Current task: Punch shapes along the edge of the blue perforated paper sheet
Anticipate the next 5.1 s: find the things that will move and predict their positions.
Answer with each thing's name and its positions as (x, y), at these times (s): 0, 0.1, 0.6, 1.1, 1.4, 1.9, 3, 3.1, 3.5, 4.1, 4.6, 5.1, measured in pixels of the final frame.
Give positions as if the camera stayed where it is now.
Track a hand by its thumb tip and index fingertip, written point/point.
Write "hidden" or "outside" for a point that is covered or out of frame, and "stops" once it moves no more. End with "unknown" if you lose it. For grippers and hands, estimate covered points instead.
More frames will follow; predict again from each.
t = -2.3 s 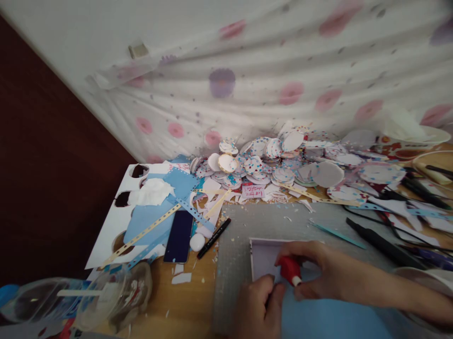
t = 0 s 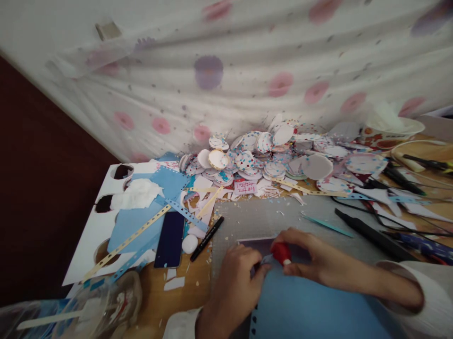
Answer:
blue perforated paper sheet: (315, 309) (312, 308) (315, 315) (314, 314) (314, 314) (307, 315) (303, 323) (303, 322) (304, 315) (304, 315) (303, 314) (302, 321)
red craft punch: (282, 253) (285, 254) (284, 264) (284, 265) (283, 263) (280, 260) (274, 265) (275, 263) (280, 262) stops
left hand: (265, 265)/(261, 277) (263, 265)/(258, 278) (265, 270)/(262, 284) (265, 272)/(264, 285) (267, 270)/(264, 281) (266, 266)/(261, 282) (296, 292)/(269, 276) (298, 294)/(268, 273) (264, 277)/(256, 280) (262, 266)/(260, 274) (261, 265)/(261, 278) (297, 305)/(272, 259)
right hand: (278, 268)/(281, 260) (280, 271)/(282, 261) (285, 284)/(271, 263) (286, 284)/(279, 272) (287, 281)/(277, 270) (282, 270)/(281, 270) (282, 275)/(278, 276) (281, 273)/(279, 275) (279, 276)/(276, 266) (284, 289)/(266, 257) (281, 277)/(282, 274) (280, 275)/(281, 275)

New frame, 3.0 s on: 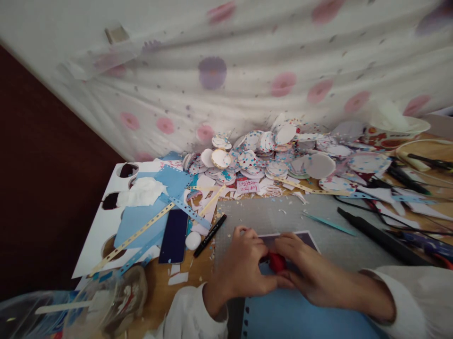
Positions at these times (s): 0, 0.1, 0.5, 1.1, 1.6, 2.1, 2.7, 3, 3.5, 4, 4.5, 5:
blue perforated paper sheet: (304, 316) (304, 316) (306, 309) (305, 308) (304, 308) (303, 314) (303, 315) (303, 313) (303, 310) (305, 312) (304, 309) (302, 305)
red craft punch: (276, 261) (277, 259) (282, 258) (285, 261) (283, 259) (282, 260) (282, 265) (282, 261) (284, 263) (283, 267) (286, 268) (292, 260)
left hand: (297, 286)/(271, 271) (300, 288)/(270, 269) (266, 272)/(259, 275) (264, 262)/(262, 269) (263, 261)/(263, 273) (298, 298)/(274, 254) (306, 286)/(276, 264) (306, 287)/(279, 259) (274, 270)/(272, 269) (273, 270)/(273, 273) (275, 278)/(276, 282) (269, 278)/(268, 278)
right hand: (283, 270)/(280, 272) (283, 269)/(281, 270) (281, 271)/(278, 262) (286, 283)/(268, 253) (282, 272)/(284, 269) (282, 270)/(282, 270) (286, 275)/(281, 272) (288, 270)/(278, 267) (285, 279)/(283, 272) (282, 283)/(281, 275) (285, 286)/(285, 275) (290, 274)/(285, 260)

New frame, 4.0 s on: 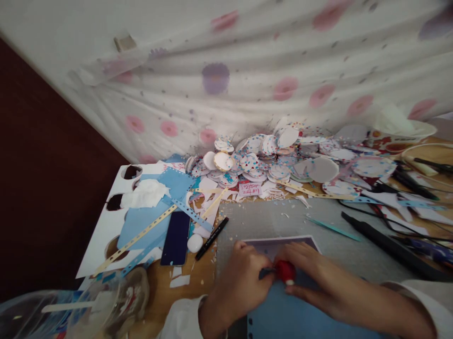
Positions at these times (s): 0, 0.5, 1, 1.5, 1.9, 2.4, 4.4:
blue perforated paper sheet: (308, 318) (308, 315) (305, 311) (301, 304) (303, 304) (304, 305) (251, 272)
red craft punch: (285, 271) (288, 273) (295, 265) (295, 261) (288, 250) (306, 240) (326, 235)
left hand: (275, 275)/(276, 277) (277, 282)/(278, 287) (271, 282)/(270, 282) (267, 273)/(270, 272) (270, 279)/(274, 280) (264, 277)/(271, 279) (218, 229)/(223, 225)
right hand: (285, 288)/(284, 280) (287, 291)/(287, 279) (293, 279)/(287, 264) (297, 278)/(287, 264) (291, 250)/(276, 251) (296, 232)/(283, 242) (330, 243)/(323, 226)

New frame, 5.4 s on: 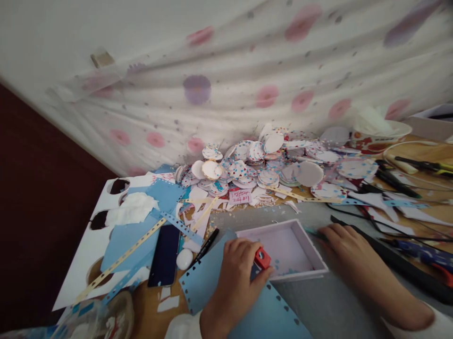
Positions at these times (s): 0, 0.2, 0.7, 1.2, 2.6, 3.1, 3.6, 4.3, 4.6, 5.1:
red craft punch: (262, 257) (264, 254) (262, 255) (262, 256) (250, 275) (249, 243) (244, 236) (245, 242) (244, 239) (235, 244)
teal tweezers: (316, 234) (315, 234) (314, 281) (297, 278) (332, 265) (313, 269) (315, 267) (300, 261) (293, 259) (341, 247)
left hand: (268, 268)/(265, 250) (276, 267)/(267, 251) (278, 258)/(265, 254) (272, 259)/(266, 259) (260, 281)/(259, 262) (245, 231)/(256, 245) (240, 228)/(248, 238) (251, 229)/(251, 240) (247, 228)/(248, 236) (249, 246)/(247, 247)
right hand: (319, 238)/(317, 238) (317, 238)/(318, 242) (301, 279)/(295, 276) (288, 272)/(281, 277) (321, 259)/(329, 258) (306, 271)/(313, 270) (308, 267)/(311, 264) (303, 263)/(296, 267) (308, 270)/(297, 272) (343, 258)/(331, 248)

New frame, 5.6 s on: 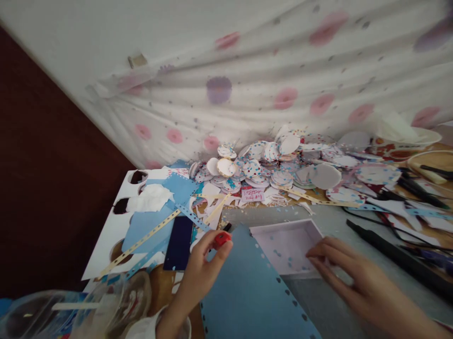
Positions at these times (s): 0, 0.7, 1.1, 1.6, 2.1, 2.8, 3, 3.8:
blue perforated paper sheet: (251, 294) (288, 292) (291, 295) (293, 292) (302, 281) (298, 269) (298, 270) (292, 273)
red craft punch: (222, 240) (208, 239) (248, 233) (293, 235) (296, 246) (293, 239) (291, 242) (290, 243)
left hand: (232, 239)/(232, 238) (201, 229)/(217, 238) (241, 219)/(257, 239) (257, 248)/(247, 231) (273, 254)/(272, 254) (278, 247)/(279, 252) stops
right hand: (313, 261)/(309, 262) (339, 286)/(352, 304) (308, 264)/(302, 240) (289, 248)/(289, 236) (299, 262)/(291, 248) (293, 247)/(291, 246) (293, 254)/(290, 247) (290, 253)/(289, 251)

